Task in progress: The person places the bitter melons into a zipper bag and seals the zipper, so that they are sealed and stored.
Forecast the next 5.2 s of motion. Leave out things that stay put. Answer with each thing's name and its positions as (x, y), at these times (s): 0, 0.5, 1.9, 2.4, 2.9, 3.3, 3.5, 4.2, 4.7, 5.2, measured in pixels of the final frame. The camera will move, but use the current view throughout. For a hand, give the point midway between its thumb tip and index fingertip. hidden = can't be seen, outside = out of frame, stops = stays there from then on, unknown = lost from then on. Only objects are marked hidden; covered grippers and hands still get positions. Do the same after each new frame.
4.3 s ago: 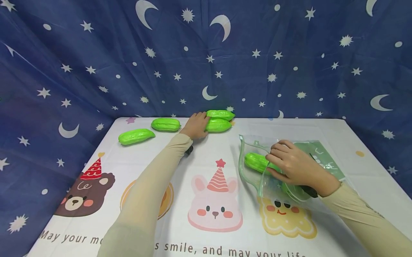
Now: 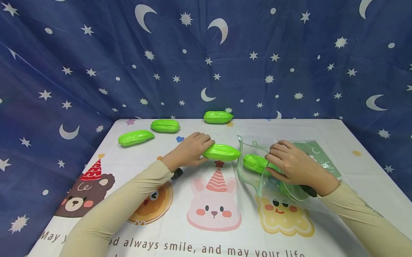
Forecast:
green bitter melon: (221, 152) (227, 153) (239, 162) (246, 165) (250, 165) (252, 164) (255, 162) stops
left hand: (210, 151) (217, 150) (229, 156) (239, 157) (242, 156) (240, 158) (240, 160) (231, 157) (223, 144) (220, 128)

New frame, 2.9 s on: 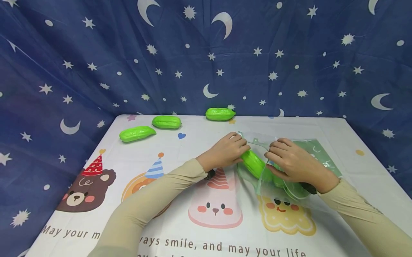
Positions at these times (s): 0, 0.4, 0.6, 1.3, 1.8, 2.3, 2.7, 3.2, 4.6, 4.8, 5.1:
left hand: (244, 154) (242, 156) (242, 158) (234, 154) (225, 142) (223, 125) (220, 114) (218, 108) (217, 114) stops

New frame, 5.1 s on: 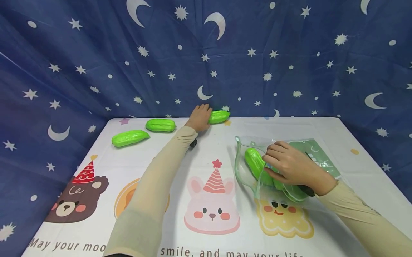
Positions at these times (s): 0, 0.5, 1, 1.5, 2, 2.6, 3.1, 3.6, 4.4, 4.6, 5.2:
green bitter melon: (216, 117) (216, 118) (217, 119) (217, 119) (218, 118) (216, 118) (211, 124) (203, 127) (199, 137) (201, 141) (215, 151)
left hand: (210, 117) (209, 117) (210, 118) (210, 117) (212, 115) (208, 114) (203, 121) (195, 126) (191, 136) (192, 139) (205, 149)

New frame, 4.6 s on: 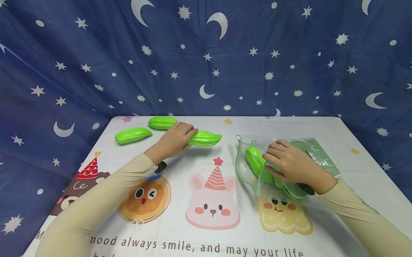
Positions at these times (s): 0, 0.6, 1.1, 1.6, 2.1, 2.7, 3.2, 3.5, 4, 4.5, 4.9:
green bitter melon: (203, 138) (217, 149) (226, 154) (232, 155) (240, 159) (239, 165) (245, 165) (250, 166) (255, 160) (250, 168) (254, 167)
left hand: (194, 137) (207, 147) (217, 150) (224, 151) (231, 154) (230, 158) (238, 159) (244, 158) (248, 157) (245, 161) (248, 154)

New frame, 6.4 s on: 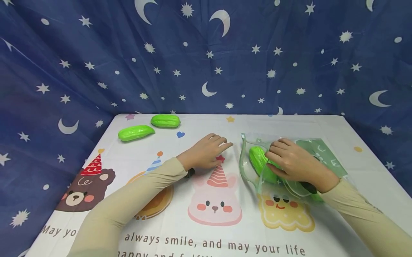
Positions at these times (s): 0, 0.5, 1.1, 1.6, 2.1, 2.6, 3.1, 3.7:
left hand: (226, 152) (202, 148) (177, 138) (157, 129) (138, 128) (130, 130) (127, 132) (128, 133)

